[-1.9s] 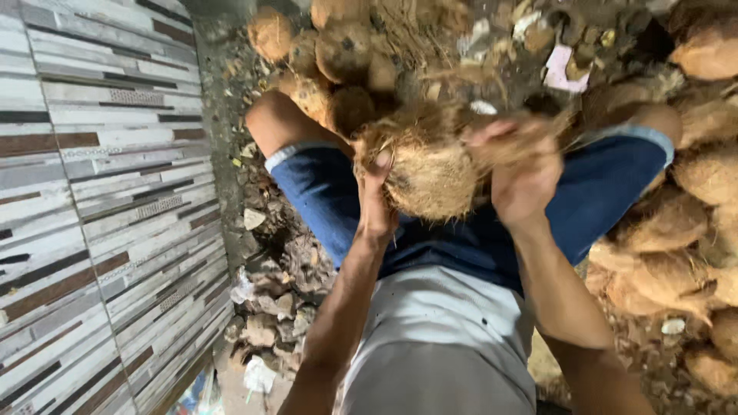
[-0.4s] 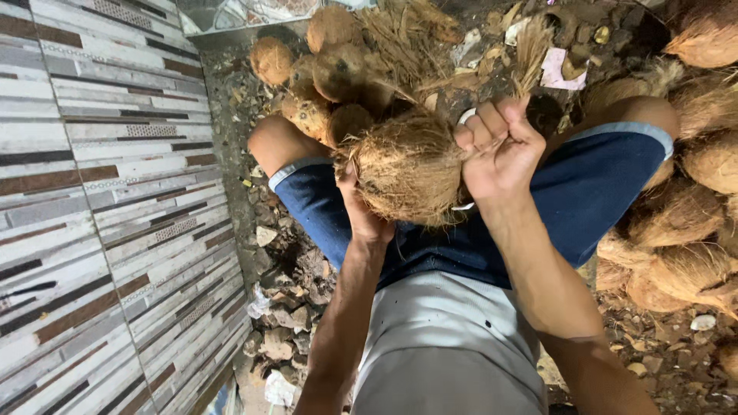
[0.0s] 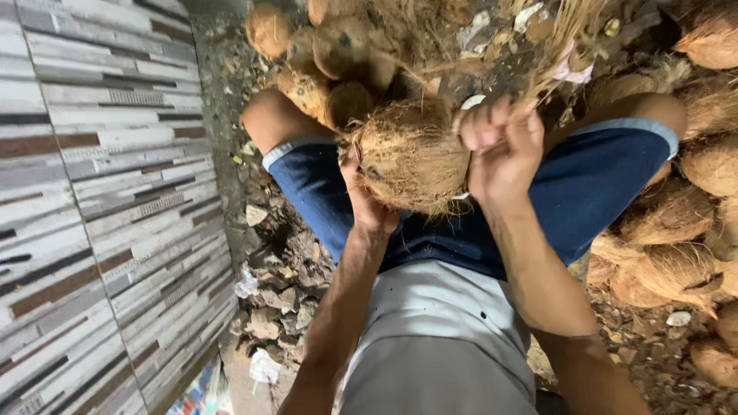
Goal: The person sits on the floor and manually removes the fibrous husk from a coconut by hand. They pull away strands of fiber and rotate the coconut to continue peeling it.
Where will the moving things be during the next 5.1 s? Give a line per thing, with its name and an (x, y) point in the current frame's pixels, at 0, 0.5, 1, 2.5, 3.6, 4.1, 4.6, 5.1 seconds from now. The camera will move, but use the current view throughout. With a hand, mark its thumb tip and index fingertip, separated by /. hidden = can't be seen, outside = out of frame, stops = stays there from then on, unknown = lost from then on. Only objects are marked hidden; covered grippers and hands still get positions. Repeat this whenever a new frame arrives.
fibrous brown coconut: (412, 158) (404, 156) (408, 151) (383, 137) (384, 112) (394, 116) (428, 93) (432, 153)
long strip of husk fiber: (559, 55) (563, 82) (617, 50) (449, 64) (434, 11) (443, 12) stops
left hand: (348, 147)/(379, 133) (338, 141)/(371, 127) (342, 141)/(376, 127) (386, 129)/(356, 112) (388, 118)/(359, 112) (395, 127)/(364, 110) (442, 129)/(399, 52) (366, 104)/(403, 113)
right hand: (526, 113)/(502, 126) (518, 131)/(485, 118) (555, 108)/(532, 116) (468, 115)/(460, 76) outside/(443, 4) outside (474, 94)/(454, 67) (491, 138)/(455, 94)

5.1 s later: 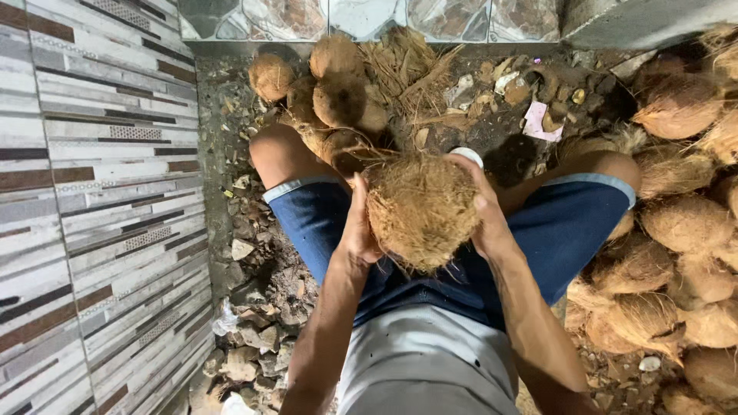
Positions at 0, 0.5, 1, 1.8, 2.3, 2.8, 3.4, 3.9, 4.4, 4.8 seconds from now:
fibrous brown coconut: (422, 211) (418, 240) (410, 243) (411, 234) (405, 236) (414, 235) (411, 235) (415, 233) (404, 235) (430, 199)
left hand: (365, 167)/(395, 170) (378, 211)/(399, 199) (382, 207)/(399, 199) (384, 196)/(402, 193) (383, 195)/(398, 191) (381, 197)/(394, 191) (379, 197)/(390, 192) (379, 195)/(390, 189) (375, 192)/(396, 192) (415, 244)/(387, 181)
right hand: (475, 205)/(443, 160) (471, 250)/(471, 202) (439, 272)/(440, 257) (446, 246)/(445, 246) (440, 241)/(424, 231) (490, 213)/(480, 226) (478, 227)/(460, 247) (500, 219)/(495, 237) (446, 264)/(429, 248) (501, 218)/(480, 232)

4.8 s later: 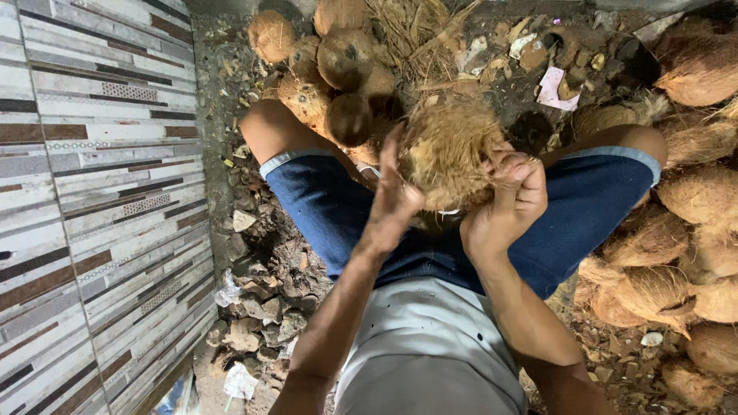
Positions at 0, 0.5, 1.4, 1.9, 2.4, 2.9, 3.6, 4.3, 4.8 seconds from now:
fibrous brown coconut: (450, 150) (439, 167) (440, 174) (449, 192) (447, 183) (439, 180) stops
left hand: (434, 197)/(402, 133) (422, 168)/(380, 160) (448, 153)/(418, 123) (432, 151)/(402, 150) (428, 144)/(403, 143) (429, 151)/(409, 145) (425, 143)/(409, 135) (431, 130)/(416, 137) (434, 143)/(411, 148)
right hand: (528, 168)/(503, 186) (446, 213)/(432, 215) (470, 201)/(447, 187) (484, 188)/(467, 217) (500, 184)/(476, 218) (464, 200)/(444, 183) (500, 191)/(473, 224) (483, 194)/(453, 212) (500, 196)/(475, 229)

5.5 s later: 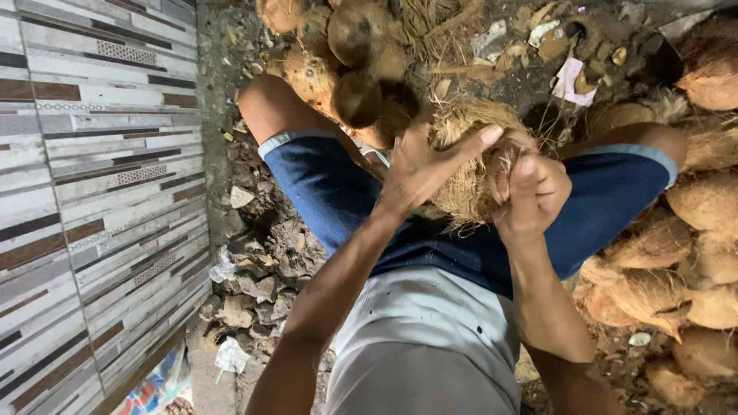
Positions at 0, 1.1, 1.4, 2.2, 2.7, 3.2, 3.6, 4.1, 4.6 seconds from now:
fibrous brown coconut: (473, 159) (473, 141) (467, 146) (476, 133) (449, 143) (447, 145) (448, 146) (444, 143) (449, 132)
small tuft of husk fiber: hidden (476, 175) (487, 165) (501, 193) (489, 125) (455, 139) (520, 123) (485, 136) (633, 71)
left hand: (504, 131)/(470, 125) (463, 105)/(467, 93) (458, 108)/(465, 94) (469, 94)/(471, 100) (410, 98)/(440, 90) (413, 114)/(432, 94) (428, 100)/(437, 104) (416, 107)/(423, 101) (395, 106)/(414, 100)
right hand: (530, 167)/(503, 206) (483, 207)/(450, 165) (505, 186)/(474, 211) (517, 211)/(498, 210) (572, 154)/(544, 119) (465, 149)/(450, 146) (566, 112)/(544, 132) (500, 148)/(475, 124) (605, 104)/(598, 119)

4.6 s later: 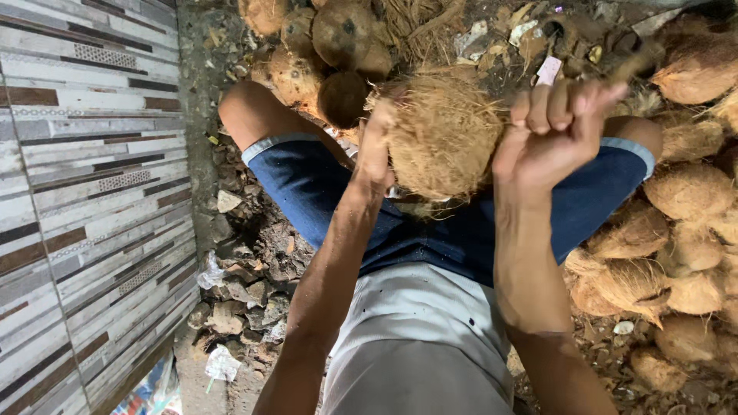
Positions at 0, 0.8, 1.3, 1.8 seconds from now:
small tuft of husk fiber: (617, 76) (488, 128) (479, 97) (511, 117)
left hand: (390, 109)/(408, 103) (413, 83)/(385, 109) (401, 81)/(408, 82) (403, 83)/(383, 110)
right hand: (591, 108)/(585, 122) (512, 140)/(486, 176) (488, 142)/(452, 117) (519, 133)/(490, 169)

